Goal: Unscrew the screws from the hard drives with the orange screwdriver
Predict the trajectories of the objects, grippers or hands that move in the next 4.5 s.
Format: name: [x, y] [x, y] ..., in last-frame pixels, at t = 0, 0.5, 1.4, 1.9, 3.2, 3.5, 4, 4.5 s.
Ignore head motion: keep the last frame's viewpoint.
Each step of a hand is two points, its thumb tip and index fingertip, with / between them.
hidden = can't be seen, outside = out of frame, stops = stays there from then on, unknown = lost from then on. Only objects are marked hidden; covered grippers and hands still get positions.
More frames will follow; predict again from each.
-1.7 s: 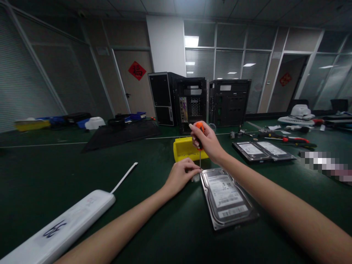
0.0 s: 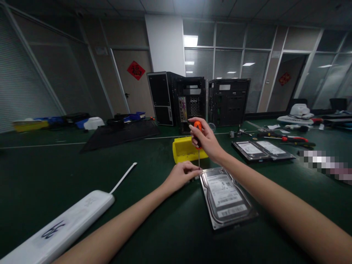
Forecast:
right hand: [192, 128]/[190, 121] [194, 126]/[191, 125] [190, 126]/[193, 127] [189, 127]/[191, 127] [190, 124]/[184, 127] [190, 125]/[187, 128] [196, 120]/[187, 126] [194, 122]/[188, 125]

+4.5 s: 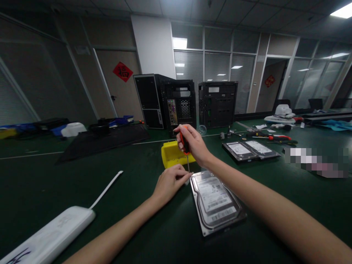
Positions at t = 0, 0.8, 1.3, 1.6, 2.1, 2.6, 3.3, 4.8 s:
orange-handled screwdriver: [186, 147] [185, 147] [186, 149] [192, 143] [198, 140] [197, 143] [196, 145] [194, 149]
left hand: [191, 174]/[192, 180] [191, 174]/[192, 180] [192, 175]/[193, 178] [192, 175]/[194, 176] [187, 170]/[189, 170] [186, 157]/[186, 160] [188, 157]/[186, 158] [192, 175]/[194, 175]
right hand: [182, 128]/[176, 131] [179, 130]/[174, 129] [176, 134]/[177, 134] [186, 126]/[186, 127] [195, 121]/[194, 124] [190, 125]/[190, 128] [188, 126]/[187, 129] [186, 129]/[185, 133]

